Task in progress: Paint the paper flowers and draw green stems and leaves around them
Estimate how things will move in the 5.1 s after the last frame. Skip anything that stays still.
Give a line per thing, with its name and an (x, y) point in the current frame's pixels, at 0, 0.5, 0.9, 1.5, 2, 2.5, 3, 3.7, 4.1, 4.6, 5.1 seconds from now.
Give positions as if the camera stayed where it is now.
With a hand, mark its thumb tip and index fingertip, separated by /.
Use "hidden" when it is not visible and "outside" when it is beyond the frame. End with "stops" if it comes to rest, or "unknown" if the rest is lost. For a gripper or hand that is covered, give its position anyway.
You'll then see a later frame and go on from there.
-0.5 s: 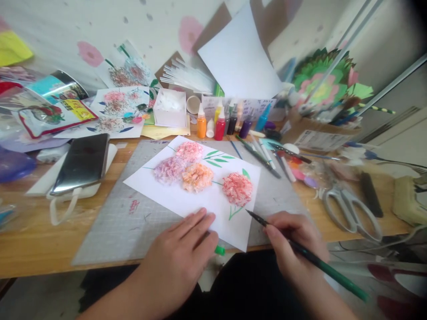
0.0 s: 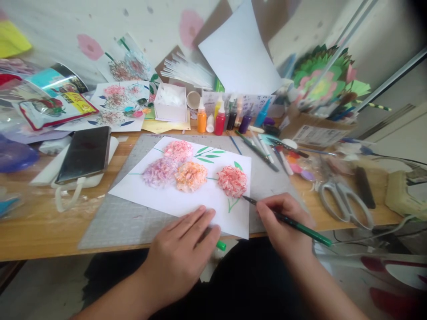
green and black brush pen: (287, 220) (275, 233) (275, 234) (277, 227) (274, 222) (271, 222) (277, 229) (278, 228) (277, 225) stops
right hand: (260, 202)/(262, 210) (250, 216)/(253, 221) (251, 214)/(255, 220) (251, 210)/(254, 216) (248, 209)/(250, 213) (245, 210)/(247, 211) (248, 213)/(251, 217) (248, 211)/(250, 214) (249, 210)/(252, 212) (251, 208)/(253, 212) (252, 208)/(254, 212)

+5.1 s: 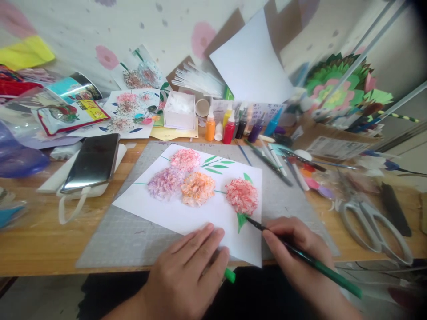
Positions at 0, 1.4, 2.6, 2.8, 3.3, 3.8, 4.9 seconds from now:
white paper with paper flowers: (202, 196) (202, 196) (199, 206) (193, 217) (184, 216) (187, 210) (187, 210)
green and black brush pen: (300, 254) (301, 259) (262, 319) outside outside outside outside
green pen cap: (230, 275) (229, 275) (192, 314) (181, 298) (149, 280) (154, 278) (156, 279)
left hand: (216, 267)/(227, 253) (216, 267)/(228, 254) outside/(208, 303) (187, 313)/(202, 296) (153, 285)/(144, 303) (153, 285)/(148, 296) (154, 283)/(149, 294)
right hand: (266, 229)/(269, 235) (267, 235)/(271, 241) (241, 296)/(233, 293) outside/(243, 319) outside/(266, 279) (223, 309)/(216, 317) (221, 302)/(214, 307)

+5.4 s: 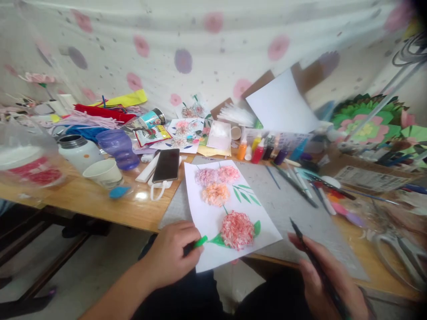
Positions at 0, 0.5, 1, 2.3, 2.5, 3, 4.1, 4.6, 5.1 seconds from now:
green and black brush pen: (320, 274) (278, 241) (306, 241) (261, 187) stops
green pen cap: (201, 242) (190, 207) (196, 207) stops
left hand: (199, 240)/(192, 251) (190, 210)/(181, 220) (194, 209)/(197, 207) stops
right hand: (298, 261)/(294, 240) (272, 257)/(266, 242) (298, 250)/(288, 235) (243, 190)/(251, 192) (243, 195)/(250, 195) (244, 195)/(250, 196) (243, 195)/(248, 197) (245, 195)/(252, 196) (246, 197)/(254, 198)

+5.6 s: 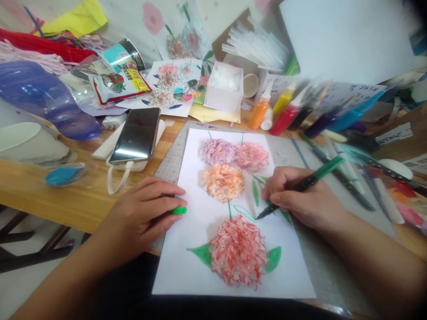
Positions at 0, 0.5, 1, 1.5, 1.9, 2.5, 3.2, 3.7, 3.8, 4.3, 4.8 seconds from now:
green and black brush pen: (300, 188) (300, 189) (295, 187) (292, 187) (291, 187) (292, 187) (289, 186) stops
right hand: (268, 197)/(281, 200) (268, 198)/(281, 200) (265, 195)/(279, 199) (262, 196)/(276, 199) (262, 192)/(275, 197) (261, 194)/(274, 198) (258, 193)/(272, 198) (256, 195)/(270, 199) (256, 194)/(269, 199) stops

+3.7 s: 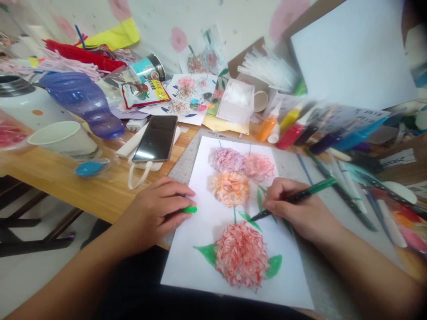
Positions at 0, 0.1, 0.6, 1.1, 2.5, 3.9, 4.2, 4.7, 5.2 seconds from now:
white paper with paper flowers: (236, 207) (236, 207) (236, 207) (236, 207) (236, 207) (236, 207) (236, 207) (252, 208) (265, 212)
green and black brush pen: (294, 199) (290, 198) (291, 198) (291, 199) (295, 196) (326, 240) (359, 249) outside (390, 276)
green pen cap: (190, 210) (190, 210) (190, 210) (190, 209) (190, 209) (175, 248) (174, 250) (200, 287) (236, 291)
left hand: (188, 210)/(195, 208) (189, 210)/(195, 208) (189, 211)/(195, 208) (190, 210)/(194, 208) (189, 211)/(194, 209) (172, 246)/(183, 243) (171, 247)/(183, 245) (193, 280)/(210, 274) (225, 283)/(245, 276)
right hand: (262, 202)/(274, 207) (262, 202)/(273, 207) (261, 202)/(272, 207) (261, 202)/(271, 207) (264, 199)/(277, 204) (280, 226)/(287, 239) (305, 226)/(307, 239) (335, 290)/(324, 261) (324, 230)/(329, 240)

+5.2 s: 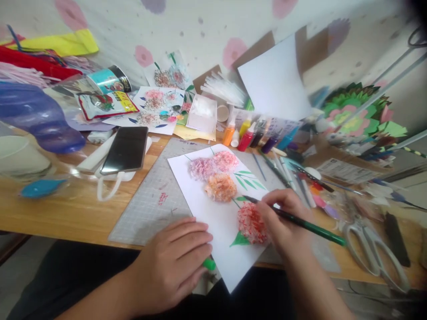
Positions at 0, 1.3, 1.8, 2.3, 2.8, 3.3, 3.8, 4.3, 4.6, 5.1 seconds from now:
green and black brush pen: (294, 220) (269, 233) (275, 227) (266, 239) (271, 228) (269, 232) (273, 227) (278, 225) (273, 228) (271, 228)
right hand: (263, 203)/(266, 208) (247, 220)/(247, 228) (246, 213)/(249, 218) (245, 229)/(247, 237) (245, 214)/(248, 221) (247, 223)/(249, 232) (248, 218)/(252, 226) (250, 215)/(253, 222) (247, 219)/(249, 226) (246, 219)/(248, 226)

